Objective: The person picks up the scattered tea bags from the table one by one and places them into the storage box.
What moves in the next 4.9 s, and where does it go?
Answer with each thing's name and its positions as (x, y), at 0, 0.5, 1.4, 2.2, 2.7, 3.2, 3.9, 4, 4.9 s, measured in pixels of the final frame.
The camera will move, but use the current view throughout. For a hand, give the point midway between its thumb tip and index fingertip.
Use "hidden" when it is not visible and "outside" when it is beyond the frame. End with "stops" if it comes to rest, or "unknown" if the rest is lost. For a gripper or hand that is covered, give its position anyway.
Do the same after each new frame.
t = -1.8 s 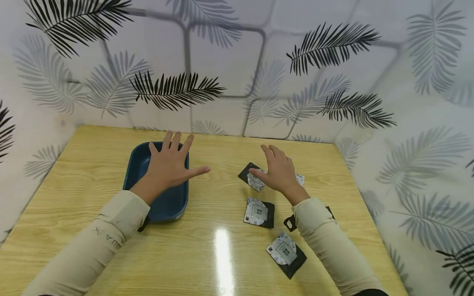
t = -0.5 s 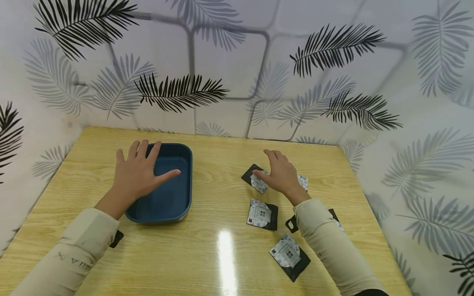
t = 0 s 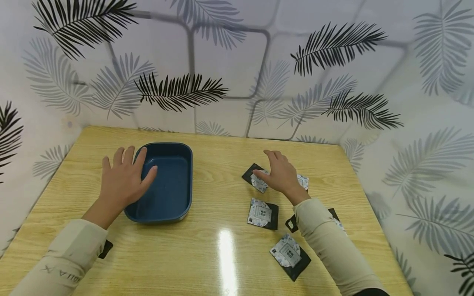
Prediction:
left hand: (158, 158) (145, 166) (132, 183) (131, 191) (134, 192) stops

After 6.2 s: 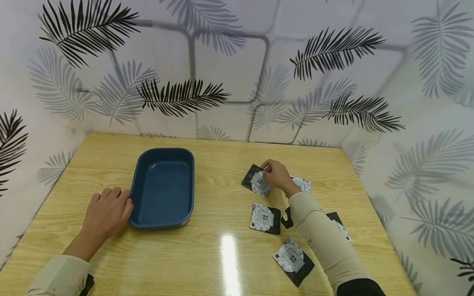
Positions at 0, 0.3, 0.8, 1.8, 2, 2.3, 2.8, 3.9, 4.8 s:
black and white tea bag packet: (256, 180) (255, 180) (251, 176) (249, 174) (249, 174) (247, 173) (241, 167) (222, 164) (205, 165)
right hand: (262, 168) (261, 167) (258, 164) (255, 161) (255, 161) (253, 161) (248, 156) (230, 152) (213, 152)

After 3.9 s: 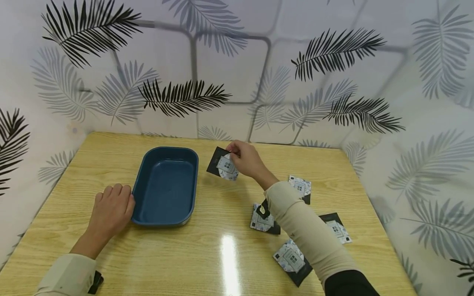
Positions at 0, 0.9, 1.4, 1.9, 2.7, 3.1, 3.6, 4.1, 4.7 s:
black and white tea bag packet: (223, 164) (207, 165) (195, 169) (185, 173) (179, 179) (175, 181) (173, 192) (173, 198) (173, 203)
right hand: (231, 153) (214, 152) (203, 155) (193, 158) (187, 164) (183, 166) (180, 176) (177, 183) (177, 184)

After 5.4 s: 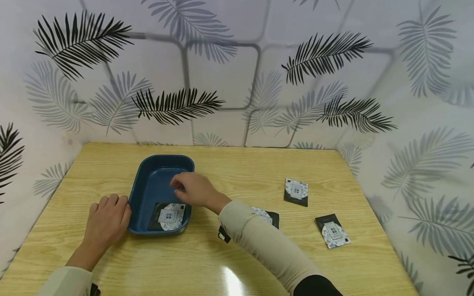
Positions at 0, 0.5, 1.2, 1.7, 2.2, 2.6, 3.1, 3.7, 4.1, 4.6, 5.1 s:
right hand: (180, 186) (203, 179) (234, 183) (243, 185) (249, 187) (254, 195) (257, 202) (258, 206) (258, 207) (259, 209) (261, 211)

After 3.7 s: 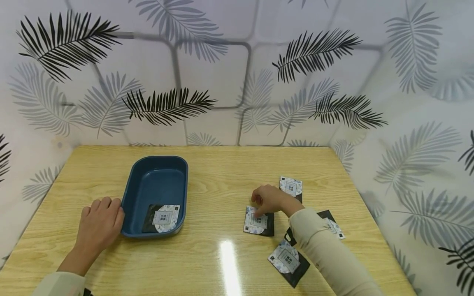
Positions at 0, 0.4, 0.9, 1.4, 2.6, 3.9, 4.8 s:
black and white tea bag packet: (259, 221) (259, 221) (259, 221) (259, 222) (257, 218) (251, 198) (244, 187)
right hand: (253, 204) (253, 206) (253, 208) (255, 209) (254, 204) (251, 186) (244, 175)

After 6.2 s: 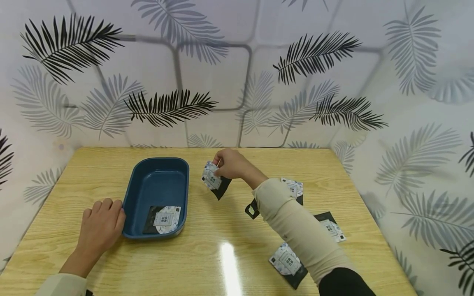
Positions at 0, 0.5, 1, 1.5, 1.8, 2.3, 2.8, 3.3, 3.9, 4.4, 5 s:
black and white tea bag packet: (216, 180) (203, 179) (187, 180) (176, 183) (171, 186) (167, 187) (165, 191) (165, 194) (165, 198) stops
right hand: (218, 169) (206, 168) (192, 169) (182, 173) (176, 175) (172, 175) (170, 179) (170, 181) (171, 182) (169, 180) (178, 170)

